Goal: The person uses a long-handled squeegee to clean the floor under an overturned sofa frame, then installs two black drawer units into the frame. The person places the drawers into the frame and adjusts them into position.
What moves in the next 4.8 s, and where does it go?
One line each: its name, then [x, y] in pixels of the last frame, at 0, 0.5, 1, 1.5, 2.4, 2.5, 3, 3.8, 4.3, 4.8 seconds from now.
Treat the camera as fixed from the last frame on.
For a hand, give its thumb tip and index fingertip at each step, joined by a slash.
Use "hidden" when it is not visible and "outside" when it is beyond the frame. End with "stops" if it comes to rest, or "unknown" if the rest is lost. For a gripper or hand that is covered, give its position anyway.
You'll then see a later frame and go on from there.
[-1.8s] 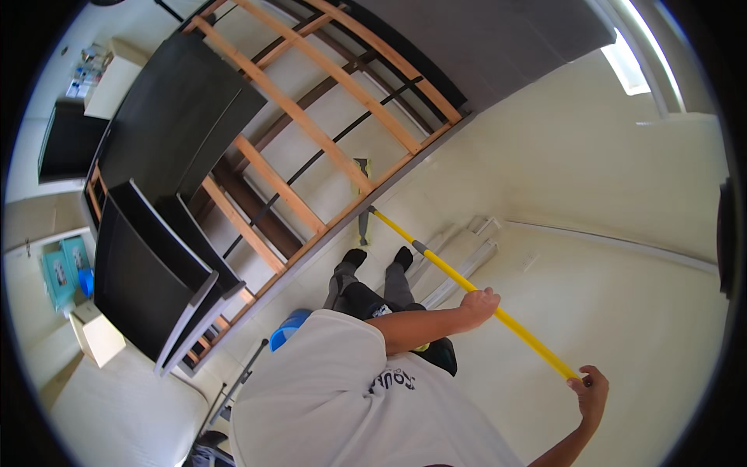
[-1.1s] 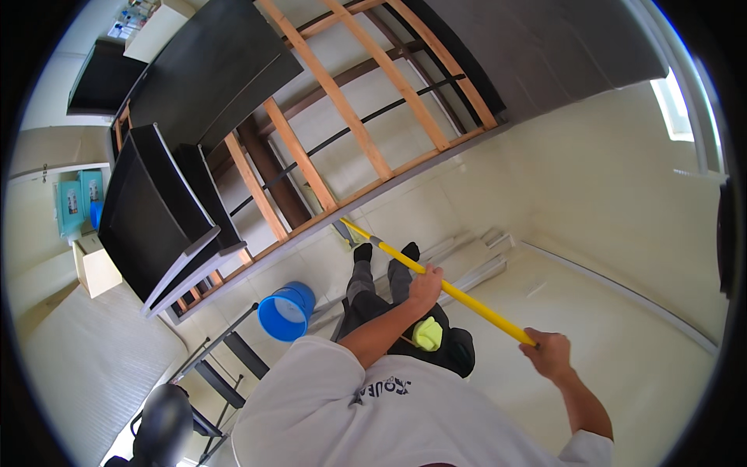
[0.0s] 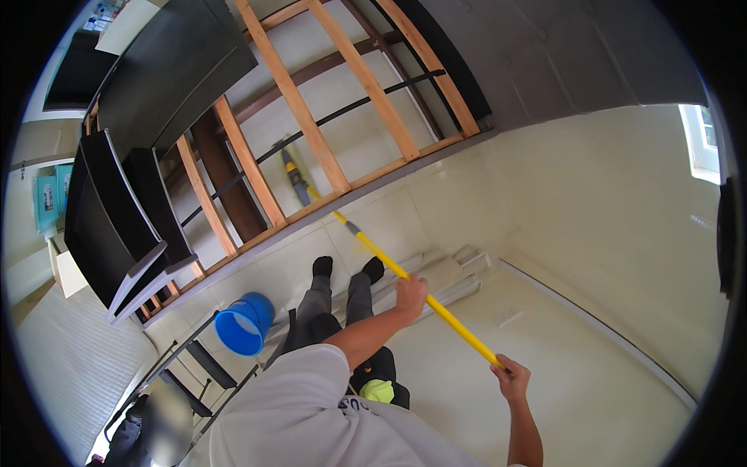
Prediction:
yellow-handled flat mop: [368, 242] [424, 262] [334, 247] [350, 231] [392, 206] [396, 208] [422, 297] [412, 273] [393, 207] [397, 201]
left hand: [418, 289]/[418, 286] [471, 339]/[472, 337] [384, 282]/[383, 278] [395, 259]/[395, 256] [408, 269]/[410, 268] [408, 277]/[409, 276] [416, 367]/[416, 367] [436, 347]/[440, 346] [408, 267]/[409, 267] [401, 257]/[402, 258]
right hand: [495, 367]/[502, 357] [521, 437]/[532, 426] [466, 343]/[472, 337] [475, 313]/[482, 306] [427, 358]/[432, 357] [417, 369]/[423, 367] outside [458, 462]/[467, 457] [429, 356]/[433, 356] [405, 345]/[406, 345]

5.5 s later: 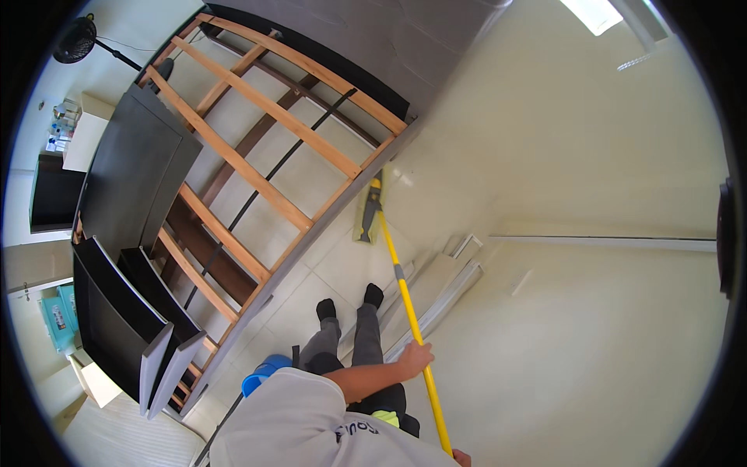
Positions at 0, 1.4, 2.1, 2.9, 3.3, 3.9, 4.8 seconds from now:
yellow-handled flat mop: [404, 288] [387, 285] [346, 239] [322, 271] [358, 289] [350, 250] [302, 353]
left hand: [422, 361]/[423, 361] [442, 349]/[444, 345] [395, 274]/[395, 264] [377, 310]/[375, 287] [421, 320]/[419, 299] [430, 283]/[426, 277] [385, 320]/[380, 316]
right hand: [442, 461]/[443, 460] [503, 448]/[507, 440] [476, 312]/[471, 298] [472, 317]/[462, 305] [532, 307]/[518, 294] [553, 344]/[529, 310] [489, 303]/[434, 277]

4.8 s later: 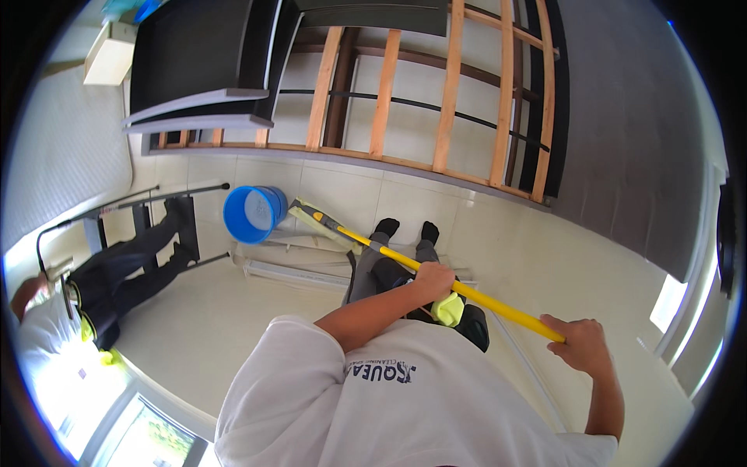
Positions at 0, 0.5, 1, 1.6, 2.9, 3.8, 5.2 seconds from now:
yellow-handled flat mop: [391, 253] [465, 220] [510, 232] [520, 317] [560, 347] [536, 331] hidden
left hand: [446, 289]/[443, 282] [517, 260]/[518, 255] [540, 269]/[541, 269] [538, 355]/[539, 354] [474, 227]/[487, 199] [398, 205]/[402, 171] [219, 215]/[217, 219]
right hand: [555, 347]/[549, 319] [618, 356]/[623, 336] [616, 349]/[612, 353] [598, 428]/[592, 430] outside [583, 431]/[585, 434] [430, 102]/[435, 81]

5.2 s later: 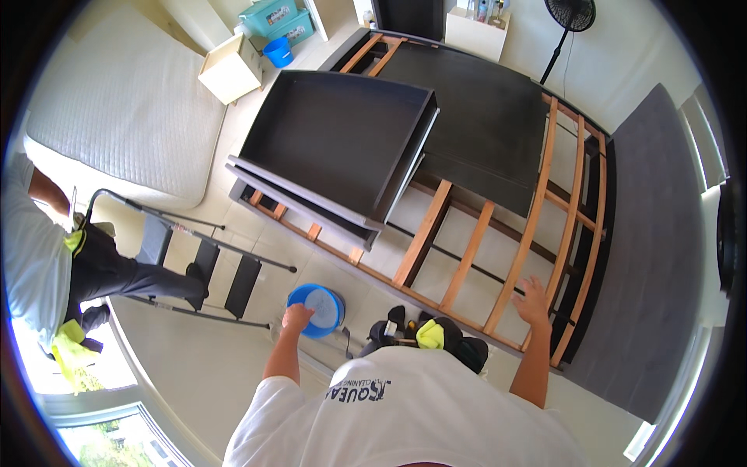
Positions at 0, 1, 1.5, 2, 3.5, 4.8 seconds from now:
black drawer with grey front: [333, 142] [335, 141] [347, 147] [347, 152] [489, 347] [498, 332]
left hand: [309, 311]/[304, 312] [261, 178]/[257, 188] [268, 182]/[269, 187] [251, 170]/[252, 172] [434, 271]/[429, 267] [424, 353]/[404, 349]
right hand: [515, 298]/[523, 282] [395, 190]/[411, 192] [402, 203]/[412, 199] [406, 200]/[415, 199] [445, 448]/[446, 448] [518, 419]/[522, 416]

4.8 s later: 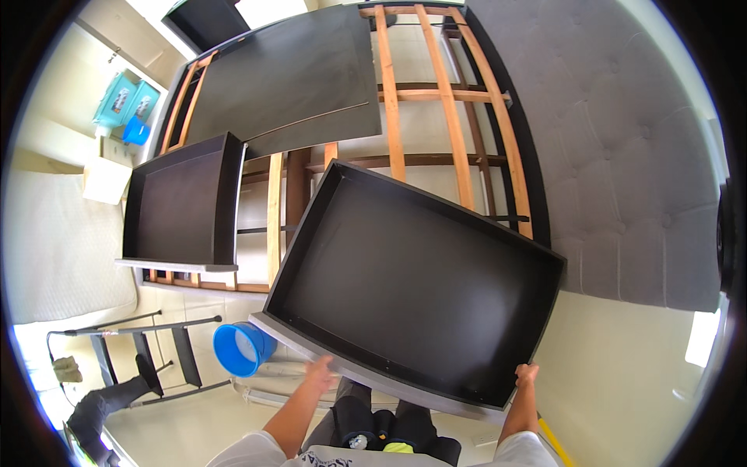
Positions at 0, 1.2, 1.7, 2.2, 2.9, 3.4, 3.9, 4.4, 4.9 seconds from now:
black drawer with grey front: [414, 286] [421, 328] [418, 347] [413, 369] [411, 372] [426, 396] [463, 431] [454, 429] [439, 413]
left hand: [330, 354]/[314, 356] [292, 340]/[280, 339] [288, 373]/[278, 370] [257, 382]/[248, 380] [253, 372]/[243, 369] [271, 349]/[259, 342] [313, 381]/[304, 374] [325, 388]/[319, 383] [304, 383]/[300, 379]
right hand: [521, 368]/[527, 362] [548, 382]/[549, 374] [558, 391]/[565, 383] [574, 389]/[578, 384] [560, 396]/[564, 388] [547, 458]/[553, 449] [596, 466]/[600, 464] outside [578, 433]/[581, 428]

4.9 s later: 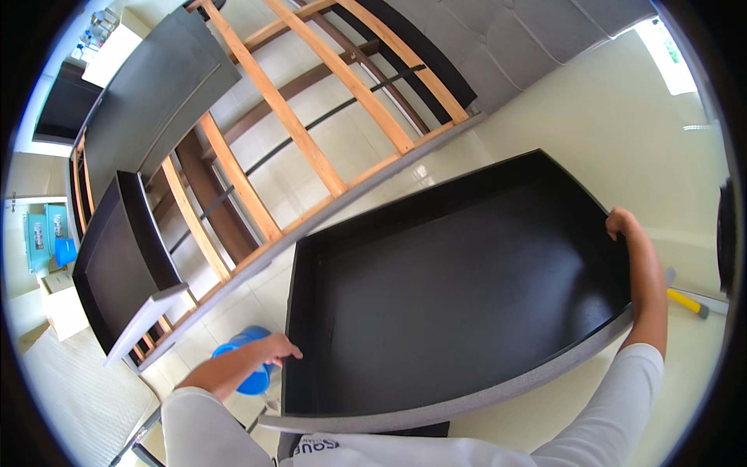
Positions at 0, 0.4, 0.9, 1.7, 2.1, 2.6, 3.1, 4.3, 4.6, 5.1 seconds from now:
black drawer with grey front: [455, 298] [412, 280] [383, 270] [384, 258] [381, 257] [383, 261] [379, 243] stops
left hand: [299, 355]/[294, 354] [284, 336]/[279, 338] [291, 342]/[284, 347] [294, 332]/[288, 336] [298, 336]/[293, 342] [302, 334]/[297, 339] [298, 324]/[295, 328] [247, 211]/[247, 212] [292, 178]/[291, 173] [289, 167]/[283, 165]
right hand: [618, 241]/[616, 235] [547, 222]/[549, 215] [508, 229]/[507, 227] [490, 224]/[489, 219] [494, 220]/[494, 216] [492, 219]/[492, 212] [482, 207]/[482, 201] [378, 158]/[383, 161] [381, 160]/[384, 161] [382, 163]/[383, 162]

